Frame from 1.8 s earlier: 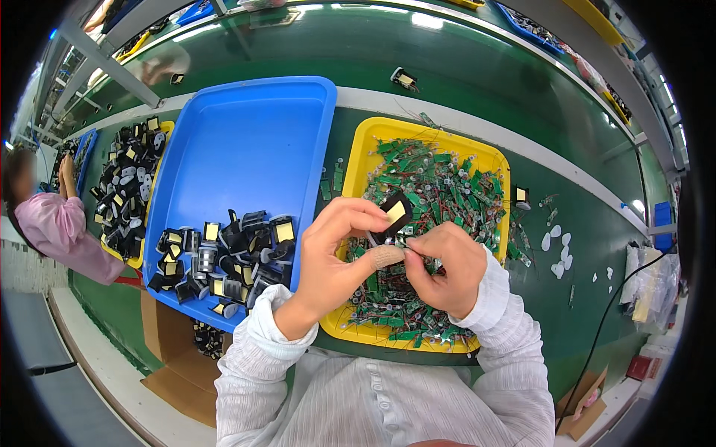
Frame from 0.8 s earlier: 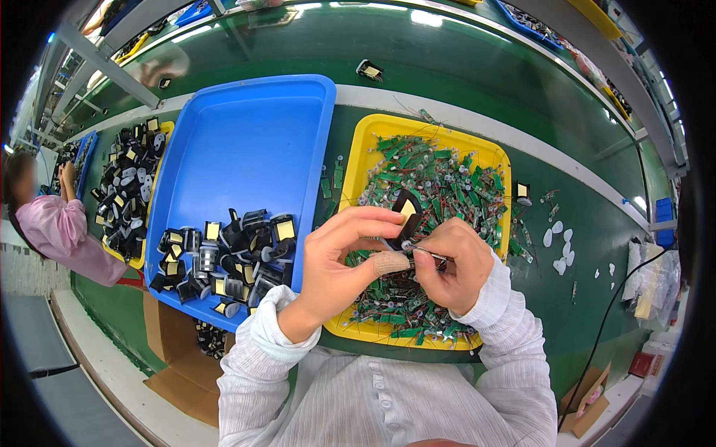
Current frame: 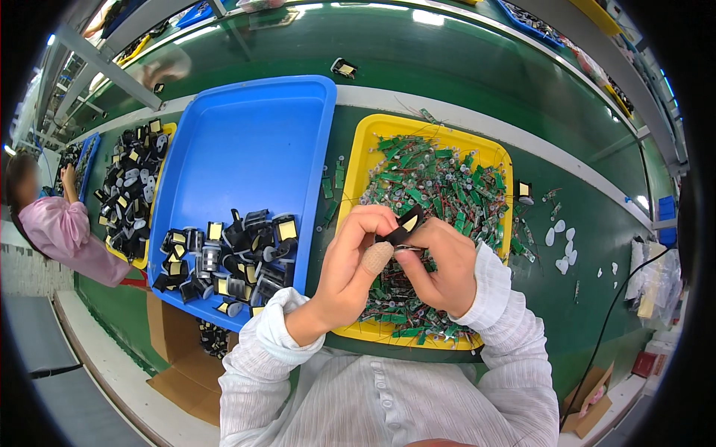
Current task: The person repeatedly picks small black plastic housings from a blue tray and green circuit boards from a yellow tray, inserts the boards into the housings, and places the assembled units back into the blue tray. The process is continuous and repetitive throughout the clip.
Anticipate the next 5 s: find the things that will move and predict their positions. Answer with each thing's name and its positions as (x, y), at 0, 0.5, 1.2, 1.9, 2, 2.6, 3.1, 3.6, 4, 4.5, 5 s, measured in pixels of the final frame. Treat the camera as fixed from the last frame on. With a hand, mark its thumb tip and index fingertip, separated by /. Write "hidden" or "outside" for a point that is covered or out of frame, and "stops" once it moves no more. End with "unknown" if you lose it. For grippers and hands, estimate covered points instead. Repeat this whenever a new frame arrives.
black plastic housing with yellow pad: (405, 226) (407, 221) (404, 224) (388, 207) (389, 216) (385, 224) (386, 225) (384, 226) (389, 222) (389, 219) (387, 231)
green circuit board with wires: (409, 249) (414, 241) (407, 249) (398, 229) (401, 227) (406, 238) (407, 234) (403, 235) (400, 235) (399, 234) hidden
left hand: (388, 249)/(392, 230) (394, 256)/(395, 228) (390, 257)/(390, 235) (383, 236)/(378, 212) (392, 246)/(379, 208) (383, 240)/(386, 198) (390, 239)/(385, 198) (391, 237)/(386, 199) (401, 246)/(394, 198) (379, 244)/(390, 192) (394, 241)/(401, 210)
right hand: (396, 252)/(404, 245) (404, 245)/(410, 238) (398, 253)/(402, 245) (402, 240)/(400, 229) (406, 235)/(402, 227) (409, 245)/(410, 234) (410, 238)/(411, 223) (406, 240)/(406, 227) (400, 246)/(403, 241) (401, 243)/(404, 238) (397, 254)/(400, 240)

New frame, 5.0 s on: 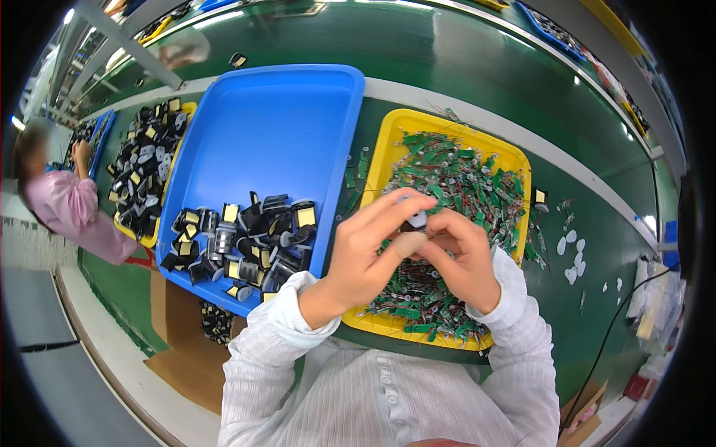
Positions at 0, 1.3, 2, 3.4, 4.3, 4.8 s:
black plastic housing with yellow pad: (415, 222) (265, 60) stops
black plastic housing with yellow pad: hidden (297, 170) (396, 212) (427, 216) stops
green circuit board with wires: hidden hidden (451, 220) (428, 237) (423, 244) (423, 240)
left hand: (417, 234)/(427, 204) (304, 182)/(294, 173) (396, 210)/(391, 181) (425, 254)/(419, 222) (414, 242)/(417, 226) (410, 235)/(415, 221)
right hand: (418, 249)/(422, 235) (394, 203)/(415, 191) (448, 227)/(447, 215) (427, 242)/(437, 237) (418, 250)/(423, 238) (421, 246)/(425, 236)

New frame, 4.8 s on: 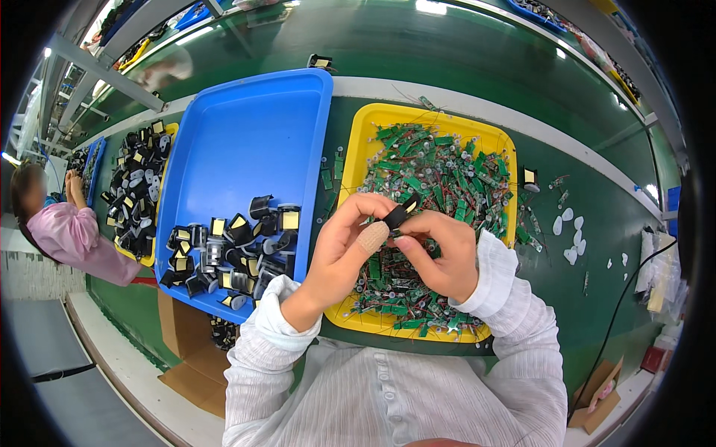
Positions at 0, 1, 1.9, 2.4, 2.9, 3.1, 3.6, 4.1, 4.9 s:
black plastic housing with yellow pad: (401, 212) (379, 219) (381, 225) (382, 217) (375, 213) (382, 219) (360, 228) (441, 94) (418, 73)
left hand: (382, 232)/(387, 218) (371, 219)/(379, 193) (381, 228)/(380, 198) (380, 232)/(388, 184) (382, 234)/(383, 187) (388, 241)/(392, 191) (395, 246)/(396, 202) (273, 202)/(251, 196) (290, 182)/(275, 171)
right hand: (398, 242)/(400, 231) (403, 229)/(403, 219) (398, 233)/(394, 234) (392, 239)/(401, 232) (392, 244)/(392, 230) (394, 245)/(394, 232) (405, 253)/(403, 237) (480, 116)/(485, 108) (449, 197)/(457, 184)

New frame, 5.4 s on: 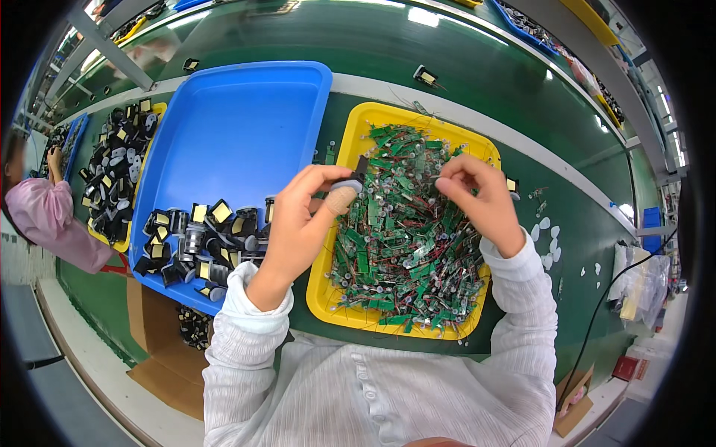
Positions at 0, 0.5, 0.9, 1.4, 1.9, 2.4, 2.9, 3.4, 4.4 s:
black plastic housing with yellow pad: (355, 179) (353, 175) (384, 193) (390, 197) (397, 202) (392, 201) (393, 206) (390, 203) (365, 204)
green circuit board with wires: hidden (424, 206) (419, 204) (416, 231) (408, 234) (408, 231) (400, 235) (387, 226) (390, 221)
left hand: (348, 192)/(349, 173) (351, 194)/(350, 177) (374, 222)/(377, 197) (385, 236)/(379, 206) (385, 240)/(384, 215) (389, 244)/(382, 215) (380, 233)/(378, 214) (367, 218)/(374, 210) (364, 222)/(367, 184)
right hand: (440, 190)/(447, 183) (432, 212)/(432, 198) (420, 213)/(419, 205) (396, 232)/(409, 224) (392, 240)/(400, 232) (396, 233)/(405, 226) (383, 244)/(391, 231) (380, 239)/(387, 232) (392, 232)/(392, 219)

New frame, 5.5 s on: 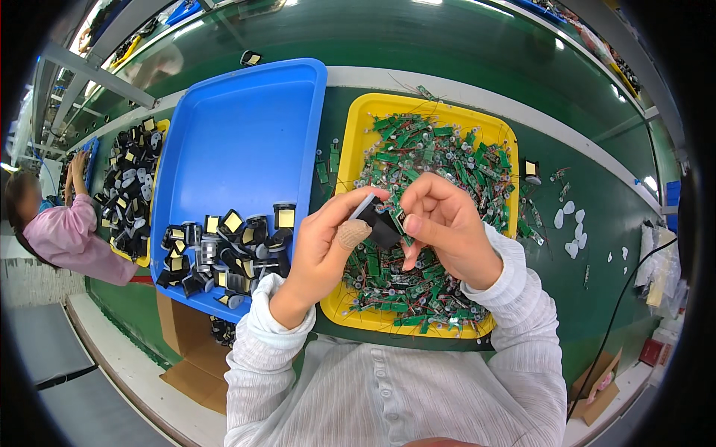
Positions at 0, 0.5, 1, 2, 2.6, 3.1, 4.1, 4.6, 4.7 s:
black plastic housing with yellow pad: (377, 221) (371, 222) (369, 210) (358, 218) (356, 217) (447, 135) (437, 60) stops
black plastic housing with yellow pad: (284, 216) (284, 216) (284, 216) (284, 216) (284, 216) (301, 207) (347, 185) (384, 198) (386, 200)
left hand: (364, 223)/(377, 194) (368, 228)/(373, 190) (372, 227)/(380, 170) (389, 238)/(386, 181) (384, 242)/(389, 183) (288, 201)/(288, 200) (356, 213)/(339, 186) (389, 231)/(378, 199) (392, 236)/(379, 203)
right hand: (401, 221)/(401, 210) (391, 231)/(388, 231) (389, 232)/(394, 229) (398, 233)/(394, 218) (399, 236)/(398, 220) (487, 157)/(485, 144) (451, 184)/(457, 167) (420, 219)/(425, 192) (415, 222)/(427, 199)

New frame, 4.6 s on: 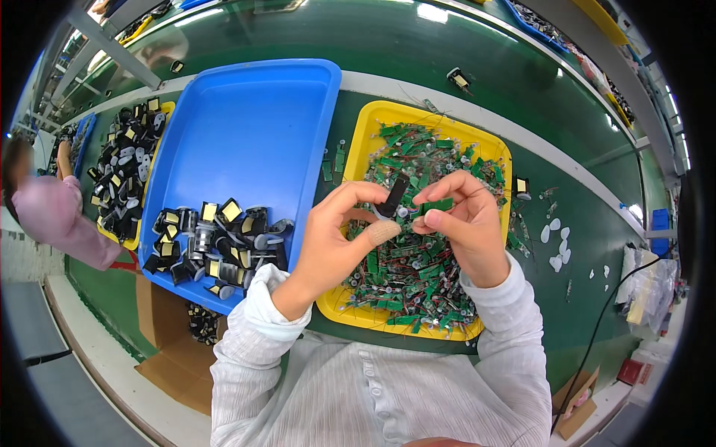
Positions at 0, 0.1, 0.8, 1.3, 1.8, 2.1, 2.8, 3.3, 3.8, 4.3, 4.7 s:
black plastic housing with yellow pad: (392, 198) (394, 200) (391, 198) (394, 199) (385, 200) (391, 204) (394, 207) (377, 210) (385, 217) (386, 218) (383, 208)
green circuit board with wires: (435, 206) (426, 214) (404, 220) (400, 223) (404, 233) (394, 230) (398, 233) (404, 226) (407, 218) (402, 219) (395, 224)
left hand: (394, 229)/(385, 199) (396, 234)/(386, 202) (393, 233)/(385, 202) (392, 230)/(387, 206) (376, 228)/(374, 209) (381, 229)/(377, 210) (381, 232)/(381, 214) (367, 219)/(373, 187) (370, 215)/(381, 195) (376, 219)/(382, 195) (387, 230)/(394, 189)
right hand: (426, 219)/(432, 195) (421, 221)/(433, 202) (415, 240)/(414, 232) (410, 247)/(409, 238) (403, 268)/(417, 213) (398, 234)/(397, 228) (396, 242)/(397, 228) (408, 238)/(407, 223) (411, 224)/(408, 208) (407, 229)/(407, 216) (398, 235)/(402, 233)

